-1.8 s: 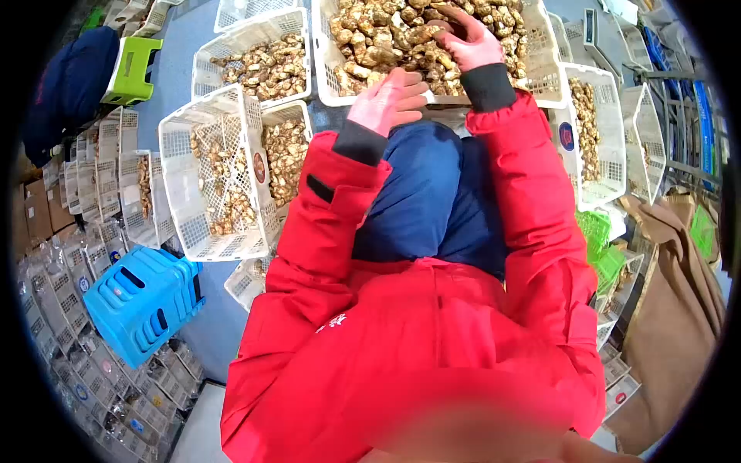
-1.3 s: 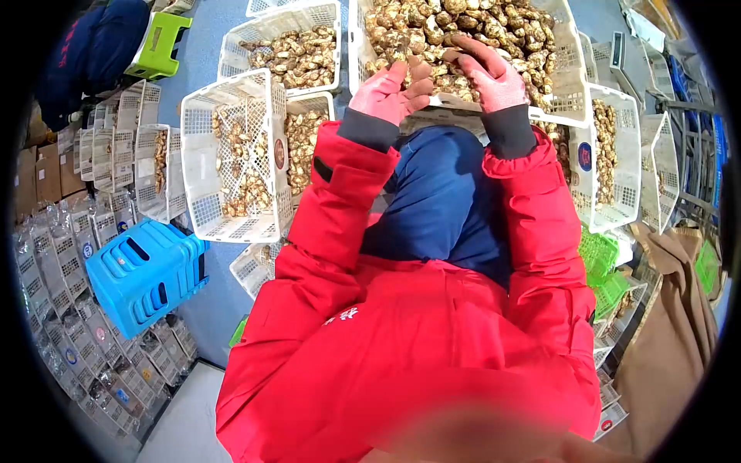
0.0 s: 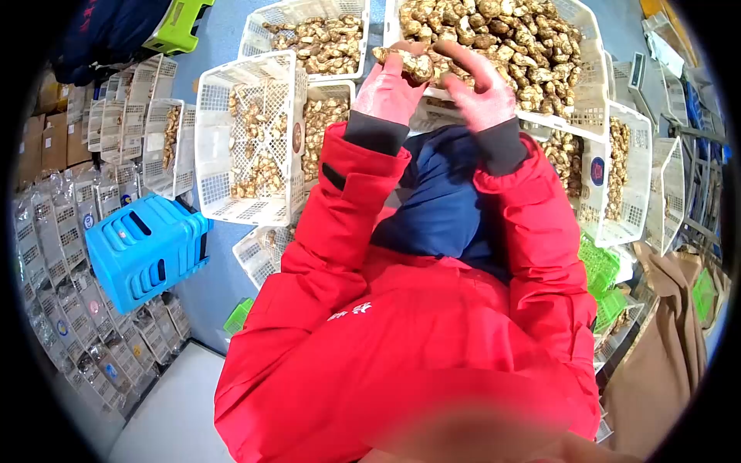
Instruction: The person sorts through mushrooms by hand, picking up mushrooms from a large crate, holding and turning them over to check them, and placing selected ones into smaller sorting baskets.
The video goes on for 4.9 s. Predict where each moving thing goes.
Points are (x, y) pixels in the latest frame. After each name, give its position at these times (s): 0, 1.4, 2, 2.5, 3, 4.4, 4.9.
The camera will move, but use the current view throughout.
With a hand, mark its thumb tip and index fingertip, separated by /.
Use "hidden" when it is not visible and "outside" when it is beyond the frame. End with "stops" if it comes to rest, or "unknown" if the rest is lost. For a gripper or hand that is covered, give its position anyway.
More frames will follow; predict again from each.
large mottled brown mushroom: (409, 64) (371, 57) hidden hidden hidden hidden hidden
left hand: (390, 63)/(409, 50) (332, 47)/(350, 35) (473, 76)/(481, 68) (454, 66)/(466, 65) (467, 64)/(476, 66) (410, 51)/(430, 52) (433, 59)/(449, 59)
right hand: (449, 77)/(447, 47) (503, 61)/(496, 43) (518, 72)/(512, 38) (595, 126)/(612, 112) (550, 90)/(547, 77) (518, 74)/(518, 63) (562, 81)/(551, 56)

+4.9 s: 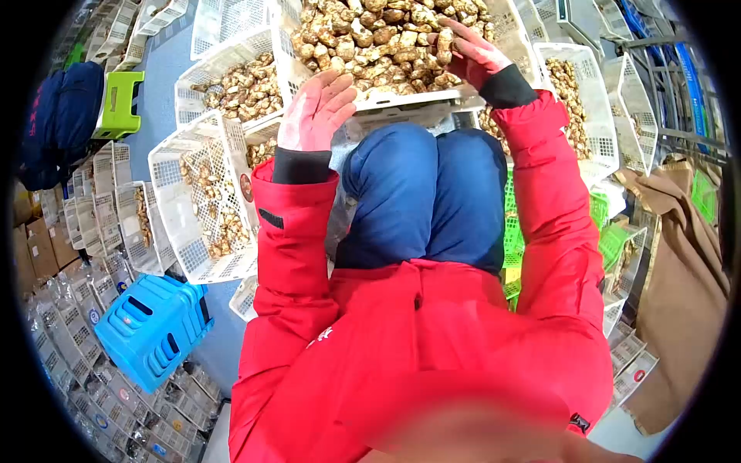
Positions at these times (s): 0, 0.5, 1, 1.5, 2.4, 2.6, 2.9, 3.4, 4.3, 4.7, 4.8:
small white-stemmed mushroom: hidden hidden (363, 49) (395, 78) (313, 100) (304, 97) (304, 91) (263, 152) hidden hidden hidden
cream and tan mushroom: hidden hidden hidden hidden (352, 67) (333, 82) (329, 83) hidden hidden hidden hidden
left hand: (308, 85)/(331, 75) (299, 91)/(324, 77) (274, 96)/(299, 83) (315, 90)/(338, 80) (297, 103)/(307, 85) (313, 92)/(327, 78) (287, 97)/(301, 82) (255, 150)/(262, 137) (278, 102)/(302, 82) (293, 101)/(317, 84) (295, 98)/(311, 82)
right hand: (456, 45)/(441, 25) (528, 71)/(529, 49) (369, 52)/(358, 40) (401, 74)/(382, 45) (373, 56)/(357, 51) (354, 74)/(340, 54) (339, 84)/(322, 61) (220, 148)/(212, 110) outside (377, 5)/outside outside

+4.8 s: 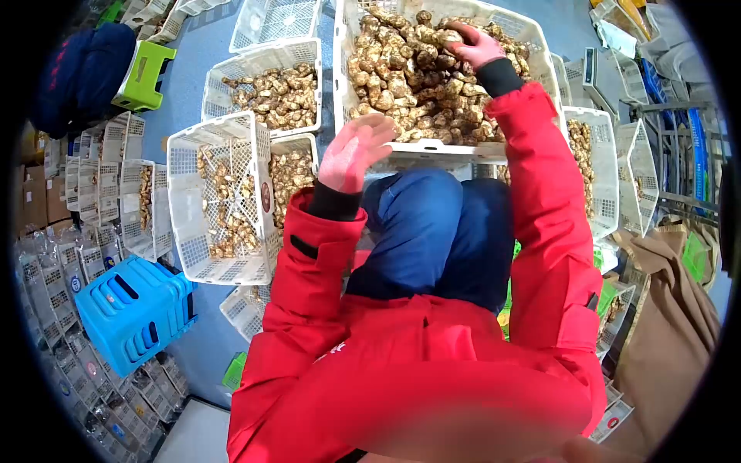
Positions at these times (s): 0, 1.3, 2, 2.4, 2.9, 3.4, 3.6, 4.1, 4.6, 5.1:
plump mottled mushroom: (452, 38) (366, 142) (452, 166) (609, 252) hidden hidden hidden hidden hidden hidden
white-stemmed brown mushroom: hidden hidden hidden hidden hidden hidden hidden (433, 58) (394, 98) (495, 127)
left hand: (364, 130)/(376, 115) (357, 128)/(375, 126) (432, 146)/(460, 163) (509, 177)/(509, 180) (495, 165)/(500, 163) (374, 138)/(401, 133) (342, 124)/(371, 121) (372, 100)/(388, 94) (382, 99)/(383, 91) (437, 119)/(443, 114)
right hand: (449, 48)/(447, 29) (388, 86)/(382, 75) (480, 154)/(472, 152) (615, 252)/(613, 250) (625, 294)/(623, 287) (568, 121)/(557, 106) (453, 56)/(452, 39) (457, 73)/(448, 48) (449, 91)/(439, 73) (496, 140)/(494, 112)

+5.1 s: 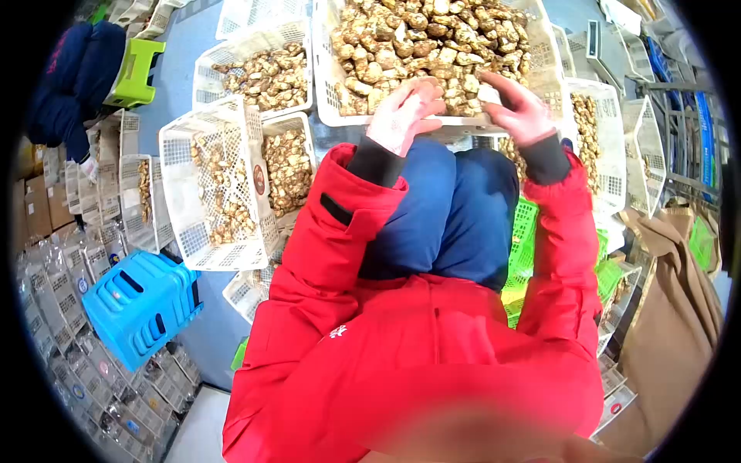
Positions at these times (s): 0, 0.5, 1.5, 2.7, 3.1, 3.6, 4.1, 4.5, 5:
thick mushroom with round brown cap: hidden (431, 6) (439, 60) (586, 153) hidden hidden hidden hidden hidden
long mottled mushroom: hidden hidden hidden hidden (485, 15) (481, 52) (395, 85) (396, 86) hidden
left hand: (421, 88)/(431, 83) (393, 92)/(408, 86) (433, 90)/(412, 60) (434, 92)/(442, 84) (414, 82)/(421, 76) (431, 93)/(435, 77) (383, 84)/(400, 71) (375, 73)/(400, 69) (430, 91)/(447, 83)
right hand: (490, 109)/(487, 79) (450, 5)/outside (456, 67)/(441, 33) (587, 150)/(589, 132) (485, 20)/(494, 5) (505, 78)/(498, 45) (488, 68)/(479, 46) (427, 93)/(421, 58) (564, 112)/(572, 90)

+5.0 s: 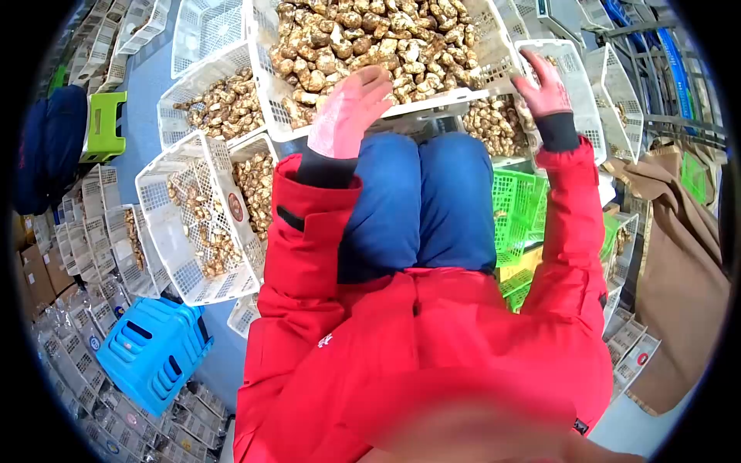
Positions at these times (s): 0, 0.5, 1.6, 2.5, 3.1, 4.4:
left hand: (357, 86)/(377, 73) (345, 87)/(368, 77) (392, 79)/(411, 78) (395, 87)/(410, 85) (377, 87)/(398, 83) (360, 93)/(362, 79)
right hand: (513, 73)/(517, 50) (443, 14)/(433, 1) (520, 56)/(519, 36) (457, 47)/(439, 21) (446, 54)/(443, 31) (385, 80)/(376, 58)

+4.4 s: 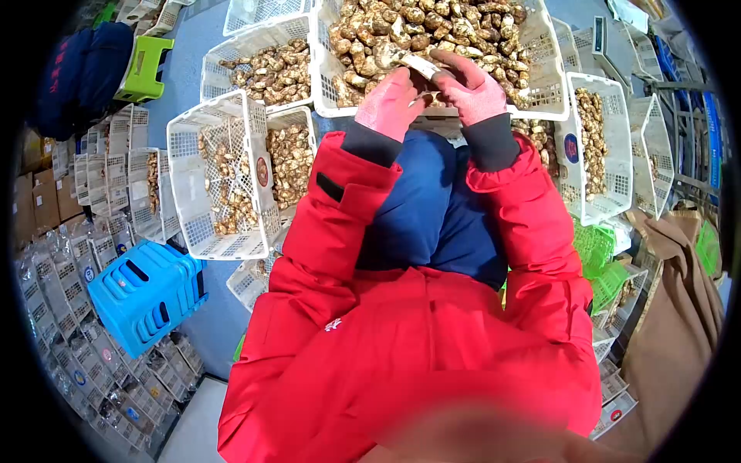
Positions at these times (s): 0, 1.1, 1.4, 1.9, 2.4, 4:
open-capped mushroom with long white stem: (410, 61) (432, 69) (427, 68) (423, 75) outside hidden
left hand: (414, 86)/(418, 74) (413, 85)/(421, 80) (407, 86)/(416, 85) (397, 94)/(411, 90) (365, 85)/(386, 81) (363, 62)/(384, 57)
right hand: (442, 80)/(436, 57) (462, 56)/(439, 44) (454, 56)/(430, 47) (440, 72)/(421, 44) outside (421, 3)/outside

